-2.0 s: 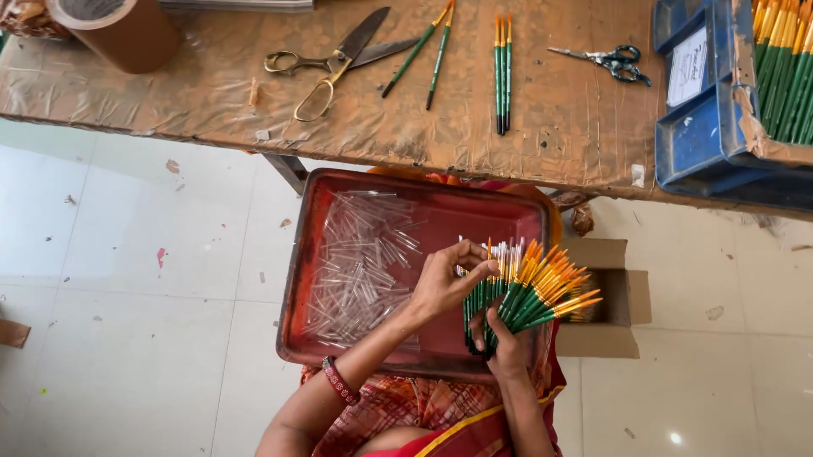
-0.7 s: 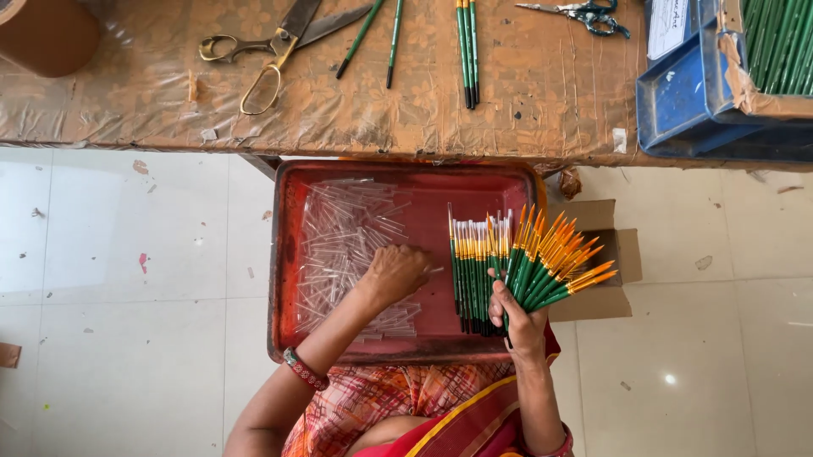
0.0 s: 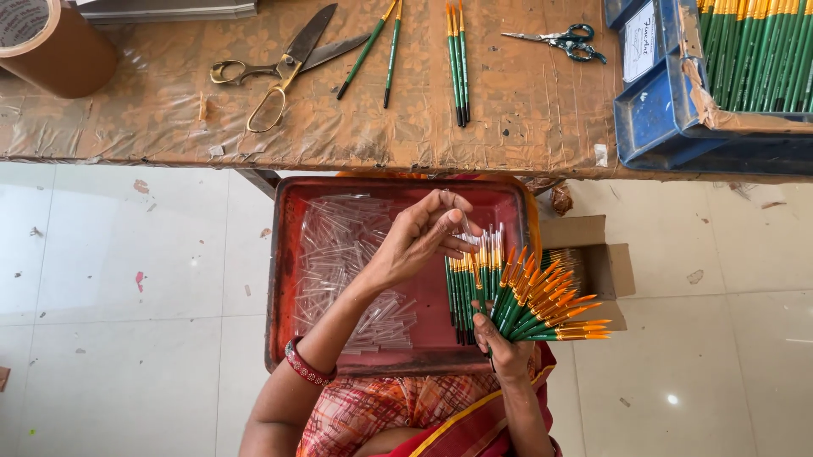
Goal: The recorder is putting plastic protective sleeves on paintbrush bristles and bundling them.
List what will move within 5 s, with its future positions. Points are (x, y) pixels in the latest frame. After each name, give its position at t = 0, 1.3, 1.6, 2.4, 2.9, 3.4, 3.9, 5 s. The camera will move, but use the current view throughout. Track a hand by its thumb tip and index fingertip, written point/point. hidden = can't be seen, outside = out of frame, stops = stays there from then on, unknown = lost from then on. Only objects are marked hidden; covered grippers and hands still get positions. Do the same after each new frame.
bunch of green paintbrushes: (527, 311) (524, 304) (476, 306) (533, 294) (543, 289) (528, 299) stops
green paintbrush with sleeve: (480, 292) (432, 303) hidden hidden hidden hidden hidden hidden
left hand: (453, 212)/(467, 211) (462, 232)/(469, 237) (442, 267)/(434, 264) (408, 311)/(415, 311) (411, 310)/(414, 311) (454, 235)/(462, 235) (461, 237)/(472, 236) (465, 237)/(473, 240)
right hand: (482, 316)/(481, 304) (480, 312)/(481, 302) (482, 309)/(488, 313) (494, 299)/(492, 297) (500, 297)/(498, 297) (483, 308)/(484, 302) stops

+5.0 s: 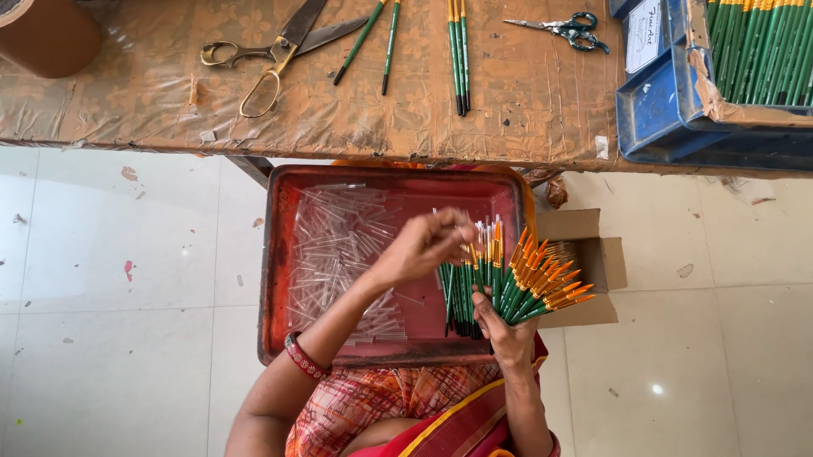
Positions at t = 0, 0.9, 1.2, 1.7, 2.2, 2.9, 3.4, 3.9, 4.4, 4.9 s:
bunch of green paintbrushes: (523, 289) (529, 293) (528, 290) (484, 272) (482, 267) (480, 255) (486, 249) (485, 251) (487, 258) (510, 277)
left hand: (463, 225)/(471, 228) (454, 212)/(466, 212) (464, 226)/(472, 230) (430, 267)/(438, 266) (411, 257)/(430, 259) (425, 216)/(408, 211) (440, 248)/(442, 238) (443, 311)/(444, 297) (448, 324)/(447, 310) (446, 248)/(451, 235)
right hand: (480, 295)/(483, 291) (482, 298)/(482, 293) (480, 296)/(484, 291) (486, 285)/(494, 272) (460, 282)/(453, 288) (465, 272)/(459, 289) (466, 263)/(459, 274) (466, 264)/(461, 278) (462, 267)/(455, 278) (477, 289)/(468, 286)

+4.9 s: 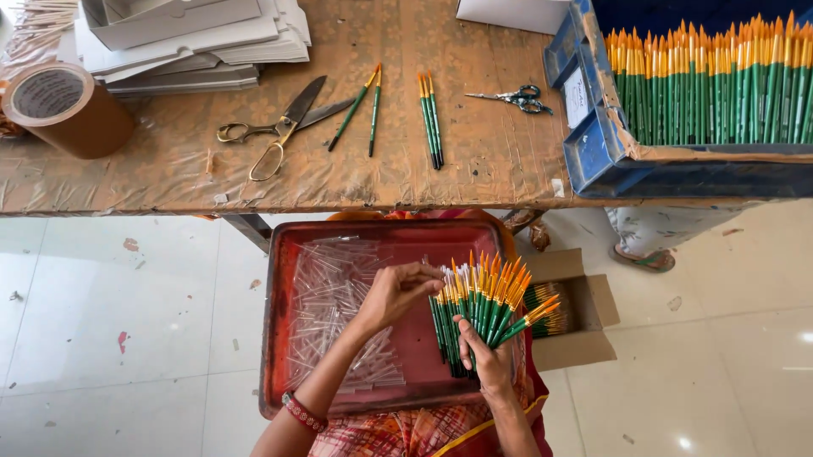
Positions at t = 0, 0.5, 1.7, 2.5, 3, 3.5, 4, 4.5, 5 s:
bunch of green paintbrushes: (495, 311) (503, 338) (503, 341) (471, 313) (491, 314) (501, 338) (496, 333) (498, 312) (504, 336)
left hand: (435, 285)/(439, 276) (435, 253)/(447, 252) (428, 258)/(440, 259) (363, 297)/(365, 296) (377, 300)/(378, 295) (427, 258)/(439, 258) (441, 278)/(447, 277) (440, 288)/(442, 280) (426, 243)/(437, 238)
right hand: (466, 324)/(459, 322) (466, 346)/(468, 339) (465, 350)/(468, 342) (466, 331)/(474, 320) (466, 324)/(461, 318) (462, 347)/(465, 340) (461, 339)/(465, 333) (472, 321)/(470, 314) (467, 347)/(469, 339)

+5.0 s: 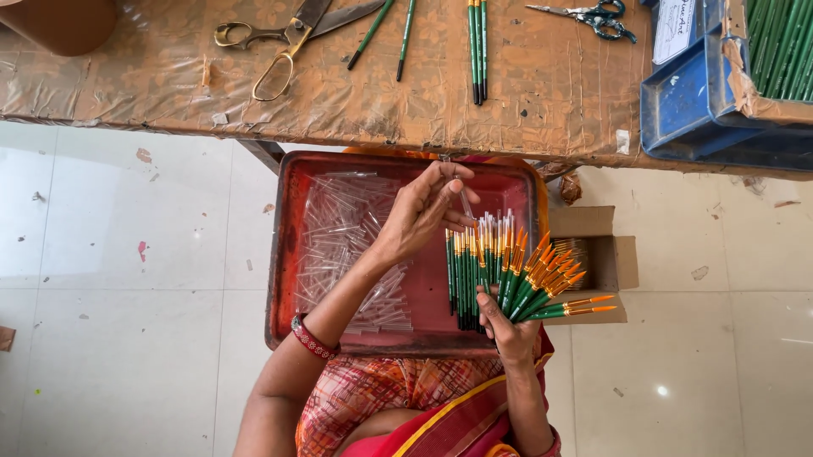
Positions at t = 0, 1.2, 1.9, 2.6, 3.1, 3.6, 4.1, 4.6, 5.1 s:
bunch of green paintbrushes: (530, 289) (529, 284) (499, 255) (521, 257) (528, 289) (496, 266) (521, 278) (495, 260) (520, 261)
green paintbrush with sleeve: (484, 279) (420, 281) hidden hidden hidden hidden hidden hidden hidden
clear plastic sleeve: hidden hidden hidden (446, 206) (460, 196) hidden hidden hidden hidden
left hand: (455, 183)/(468, 176) (464, 213)/(474, 216) (388, 232)/(387, 236) (445, 228)/(435, 218) (457, 196)/(473, 198) (456, 231)/(449, 212) (459, 198)/(472, 200) (461, 253)/(455, 250) (390, 215)/(393, 211)
right hand: (486, 297)/(490, 289) (483, 292)/(485, 284) (479, 268)/(491, 261) (491, 267)/(480, 257) (483, 295)/(484, 282) (476, 276)/(478, 268) (482, 288)/(482, 278) (483, 275)/(485, 271) (498, 268)/(489, 267)

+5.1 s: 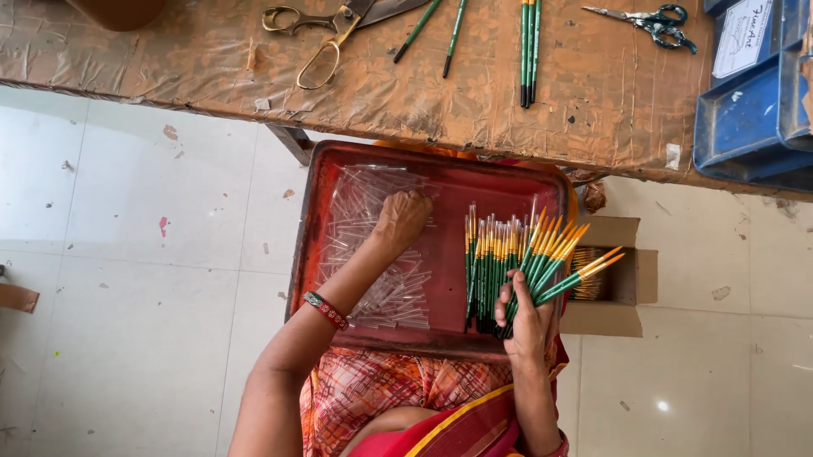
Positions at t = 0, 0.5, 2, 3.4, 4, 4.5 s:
bunch of green paintbrushes: (544, 269) (557, 273) (551, 282) (541, 289) (536, 264) (535, 272)
left hand: (413, 212)/(416, 208) (406, 207)/(409, 210) (493, 227)/(494, 223) (487, 183)/(497, 187) (434, 190)/(429, 184) (445, 231)/(442, 223)
right hand: (522, 275)/(511, 272) (530, 275)/(515, 264) (520, 284)/(511, 277) (502, 297)/(498, 291) (514, 278)/(521, 270) (518, 285)/(500, 276)

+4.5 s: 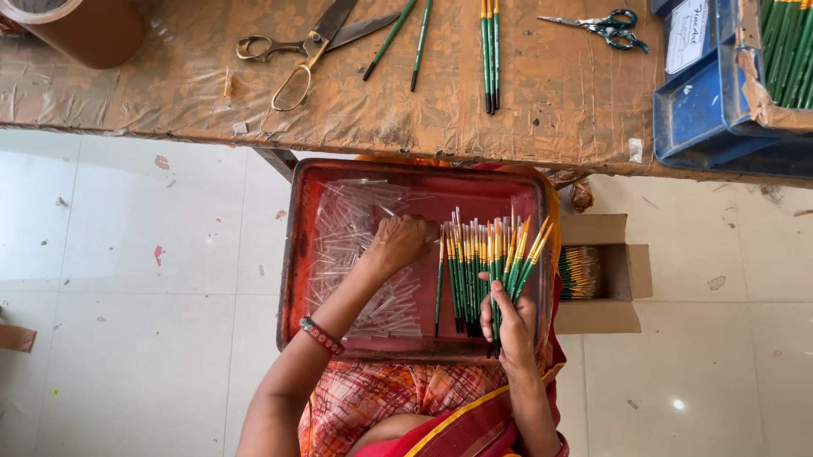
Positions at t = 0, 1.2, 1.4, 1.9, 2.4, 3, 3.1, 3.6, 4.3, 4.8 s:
bunch of green paintbrushes: (514, 270) (516, 277) (513, 285) (510, 278) (520, 264) (513, 283) (514, 285) (498, 278) (508, 274) (502, 286)
left hand: (427, 239)/(423, 231) (469, 241)/(471, 236) (466, 219)/(479, 219) (482, 238)/(475, 243) (418, 217)/(433, 215) (470, 229)/(480, 222) (471, 226)/(484, 225) (468, 257)/(449, 255) (394, 254)/(397, 257) (462, 208)/(467, 213)
right hand: (498, 284)/(481, 278) (496, 287)/(484, 279) (488, 297)/(478, 293) (488, 289)/(478, 285) (508, 278)/(503, 264) (484, 294)/(476, 289) (484, 296)/(480, 293) (484, 284)/(476, 285) (499, 284)/(483, 276) (487, 300)/(473, 297)

